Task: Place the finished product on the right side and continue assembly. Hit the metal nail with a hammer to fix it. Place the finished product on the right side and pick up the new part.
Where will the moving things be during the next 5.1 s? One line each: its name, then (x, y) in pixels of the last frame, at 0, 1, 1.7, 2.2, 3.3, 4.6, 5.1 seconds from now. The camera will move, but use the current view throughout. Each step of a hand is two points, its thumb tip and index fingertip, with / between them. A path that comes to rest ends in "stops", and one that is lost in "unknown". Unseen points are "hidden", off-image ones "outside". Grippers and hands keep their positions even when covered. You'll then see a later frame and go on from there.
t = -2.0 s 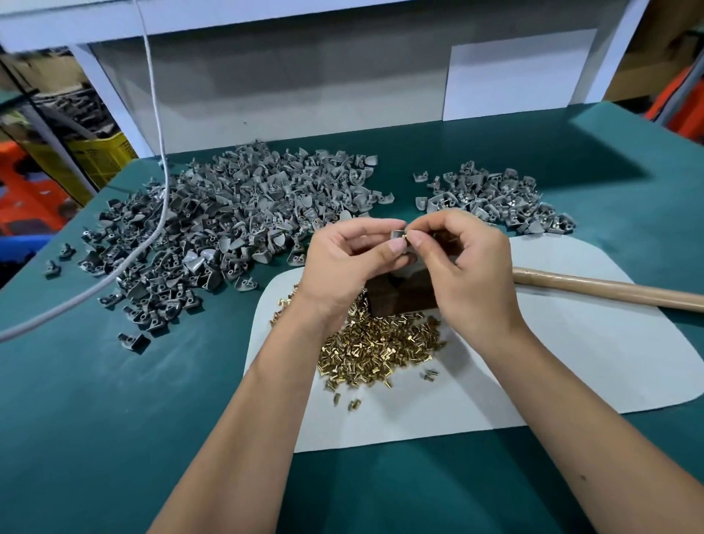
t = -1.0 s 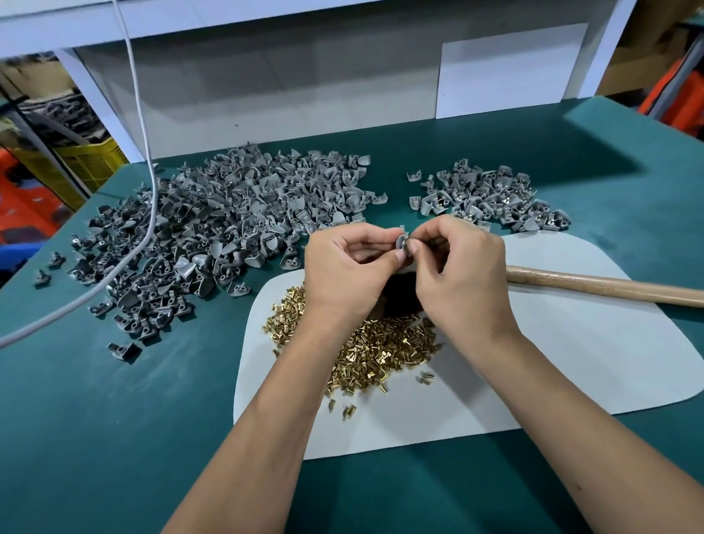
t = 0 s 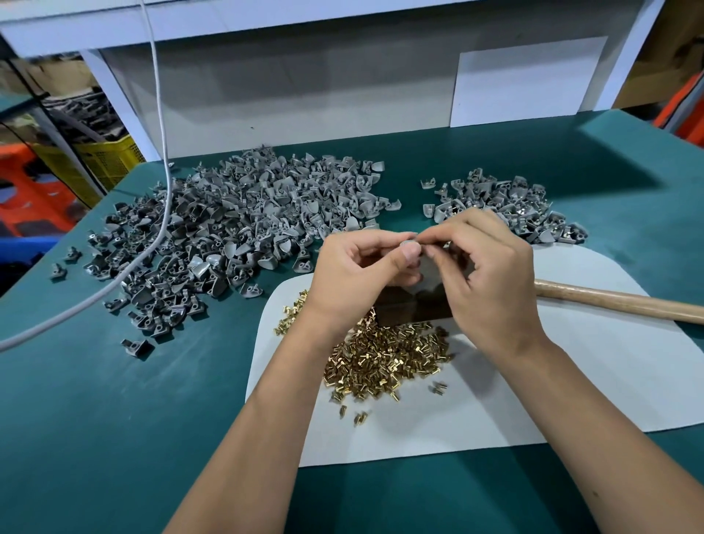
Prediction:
hammer with wooden handle: (594, 297) (594, 297) (594, 297) (594, 297) (596, 273) (614, 279) (618, 307)
small grey plastic clip: (416, 242) (409, 245) (410, 248) (424, 245) (427, 268) (423, 267) (421, 257)
small brass nail: hidden hidden (415, 252) hidden (423, 267) (422, 264) (420, 254)
left hand: (408, 252)/(412, 241) (414, 273)/(406, 238) (418, 274)/(408, 241) (420, 264)/(416, 250) (418, 271)/(419, 271) (414, 268)/(418, 273) (409, 260)/(414, 262)
right hand: (433, 238)/(427, 238) (428, 247)/(427, 252) (430, 248)/(427, 253) (441, 247)/(437, 249) (467, 223)/(493, 253) (485, 219)/(510, 240) (509, 270)/(504, 262)

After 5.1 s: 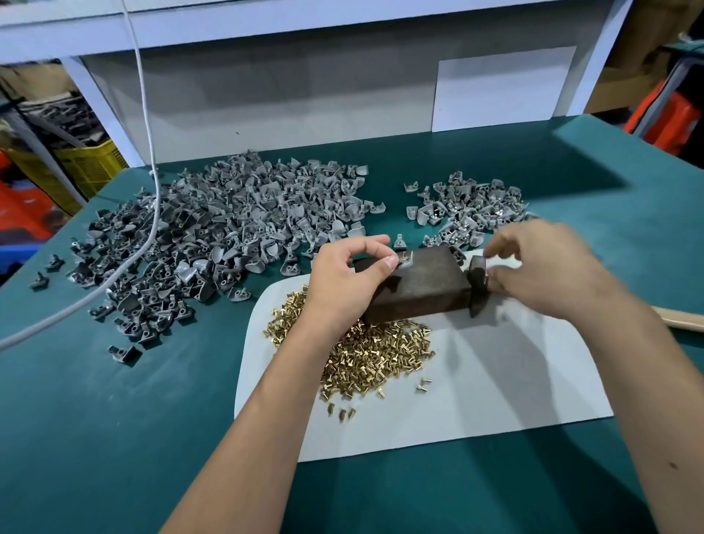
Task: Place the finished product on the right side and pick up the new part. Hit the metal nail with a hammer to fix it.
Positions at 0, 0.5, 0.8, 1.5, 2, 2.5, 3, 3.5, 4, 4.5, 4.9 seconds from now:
small grey plastic clip: (404, 259) (405, 248) (401, 246) (404, 247) (404, 242) (412, 247) (399, 251) (402, 244) (407, 254) (410, 255) (398, 270)
left hand: (393, 262)/(397, 263) (397, 250)/(394, 242) (400, 251)/(395, 248) (391, 243)/(397, 241) (389, 244)/(390, 229) (396, 252)/(399, 247) (393, 245)/(396, 240) (395, 258)/(395, 237) (405, 269)/(402, 241) (404, 262)/(402, 249) (394, 272)/(389, 270)
right hand: (487, 269)/(483, 262) (403, 261)/(407, 244) (402, 258)/(405, 244) (406, 247)/(404, 241) (404, 249)/(404, 227) (412, 255)/(410, 237) (409, 250)/(400, 250) (415, 246)/(408, 246) (416, 255)/(412, 257) (421, 256)/(415, 257) (490, 295)/(499, 290)

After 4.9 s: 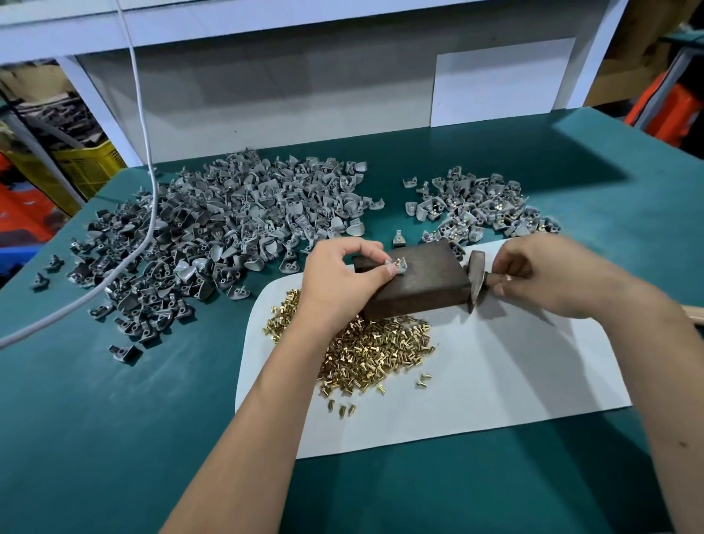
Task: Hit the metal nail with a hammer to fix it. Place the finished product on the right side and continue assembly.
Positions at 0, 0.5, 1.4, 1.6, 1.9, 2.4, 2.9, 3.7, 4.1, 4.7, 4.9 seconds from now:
hammer with wooden handle: (577, 296) (563, 268) (553, 266) (558, 270) (562, 273) (549, 302) (569, 263) (598, 279) (575, 294) stops
small grey plastic clip: (398, 265) (401, 264) (400, 264) (397, 266) (397, 266) (395, 268) (398, 264) (396, 262) (398, 256) (414, 258) (413, 253)
small brass nail: (397, 263) (400, 262) (399, 263) (398, 263) (398, 263) (398, 263) (397, 263) (395, 257) (397, 252) (404, 245) (407, 242)
left hand: (395, 268)/(389, 265) (393, 272)/(390, 268) (394, 269)/(389, 265) (394, 270)/(389, 265) (394, 270)/(388, 267) (392, 269)/(387, 265) (394, 267)/(389, 264) (388, 263)/(394, 263) (388, 257)/(394, 259) (407, 255)/(404, 251) (404, 252)/(404, 245)
right hand: (492, 289)/(500, 284) (442, 222)/(461, 248) (420, 196)/(429, 214) (414, 222)/(430, 241) (413, 230)/(434, 244) (410, 228)/(424, 242) (420, 202)/(436, 220) (497, 293)/(500, 286) (386, 261)/(394, 248) (413, 259)/(413, 248) (418, 254)/(416, 243)

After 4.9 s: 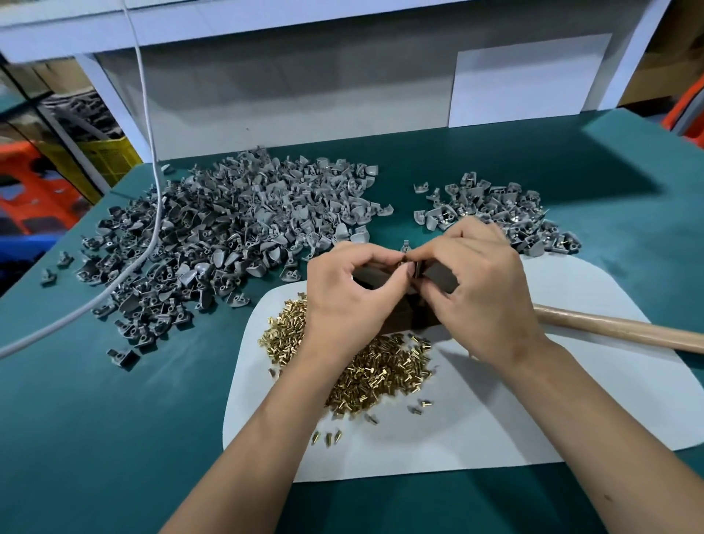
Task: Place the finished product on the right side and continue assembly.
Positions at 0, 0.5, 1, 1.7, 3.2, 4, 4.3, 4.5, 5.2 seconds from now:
small grey plastic clip: (415, 269) (416, 252) hidden hidden hidden hidden hidden hidden hidden
small grey plastic clip: hidden hidden hidden (252, 237) (384, 254) (384, 255) (388, 261) (392, 261) (395, 255)
left hand: (405, 268)/(406, 261) (397, 248)/(395, 251) (294, 271)/(301, 261) (250, 231)/(257, 237) (379, 271)/(384, 246) (378, 271)/(378, 246) (384, 275)/(383, 250) (387, 276)/(385, 251) (391, 272)/(388, 249)
right hand: (421, 271)/(419, 258) (412, 257)/(416, 239) (440, 250)/(439, 217) (265, 423)/(262, 411) (400, 247)/(392, 243) (398, 254)/(393, 250) (402, 262)/(396, 259) (404, 262)/(400, 261) (407, 258)/(403, 258)

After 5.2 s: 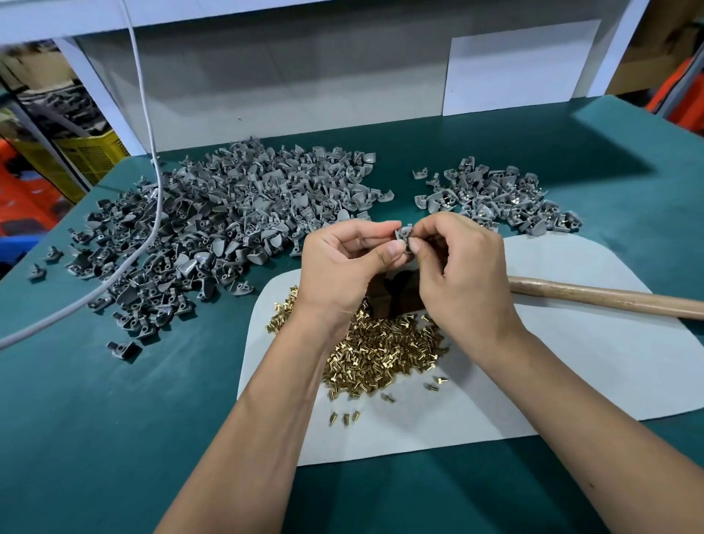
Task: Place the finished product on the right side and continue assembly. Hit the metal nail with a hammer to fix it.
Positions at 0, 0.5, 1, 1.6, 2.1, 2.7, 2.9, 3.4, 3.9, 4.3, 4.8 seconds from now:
hammer with wooden handle: (590, 295) (590, 295) (590, 295) (590, 295) (590, 295) (590, 295) (590, 295) (609, 291) (638, 274) (598, 284) (599, 270)
small grey plastic clip: (404, 236) (393, 233) (409, 226) (410, 236) (412, 238) (401, 232) (418, 253) (416, 261) stops
small brass nail: hidden (401, 237) hidden hidden hidden hidden hidden (415, 257) stops
left hand: (400, 253)/(397, 229) (388, 244)/(390, 227) (401, 246)/(398, 223) (409, 252)/(409, 236) (410, 255)/(415, 240) (407, 245)/(393, 219) (410, 253)/(413, 243) (403, 263)/(405, 248) (409, 268)/(411, 263) stops
right hand: (416, 238)/(412, 238) (413, 231)/(410, 227) (425, 224)/(420, 227) (424, 234)/(420, 236) (426, 237)/(418, 236) (458, 208)/(447, 198) (465, 206)/(464, 179) (512, 289)/(524, 283) (497, 201)/(508, 229) (442, 212)/(453, 234) (443, 216)/(464, 236)

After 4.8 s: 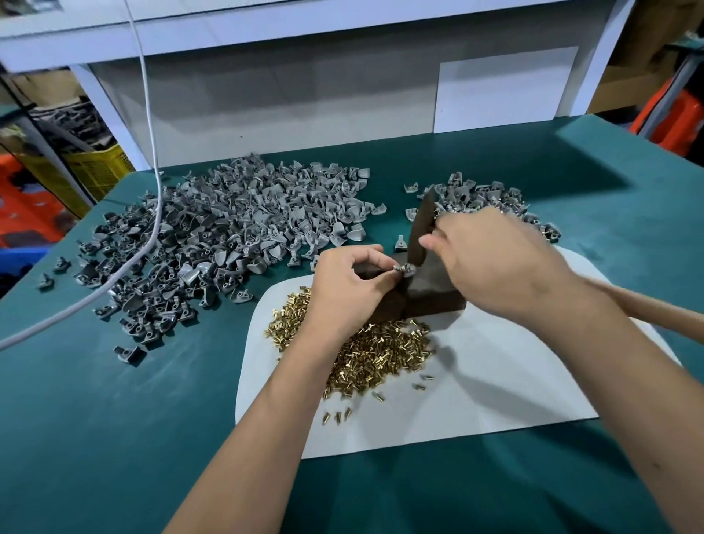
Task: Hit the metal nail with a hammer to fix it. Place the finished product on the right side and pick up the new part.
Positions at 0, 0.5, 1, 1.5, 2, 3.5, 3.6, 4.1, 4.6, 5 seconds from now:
hammer with wooden handle: (556, 275) (553, 313) (557, 265) (576, 281) (584, 297) (542, 298) stops
small grey plastic clip: hidden hidden hidden hidden hidden hidden (304, 267) (292, 252) (323, 240) (373, 253)
left hand: (397, 278)/(399, 274) (397, 277)/(400, 273) (394, 273)/(396, 269) (392, 268)/(395, 269) (392, 265)/(396, 268) (304, 273)/(313, 262) (306, 272)/(310, 258) (301, 257)/(290, 235) (337, 249)/(325, 227) (386, 270)/(376, 243)
right hand: (426, 228)/(446, 246) (415, 240)/(428, 259) (423, 206)/(441, 224) (464, 249)/(477, 252) (467, 264)/(456, 254) (299, 405)/(304, 392) (307, 424)/(315, 399) (319, 378)/(330, 370) (381, 264)/(372, 256) (406, 245)/(399, 240)

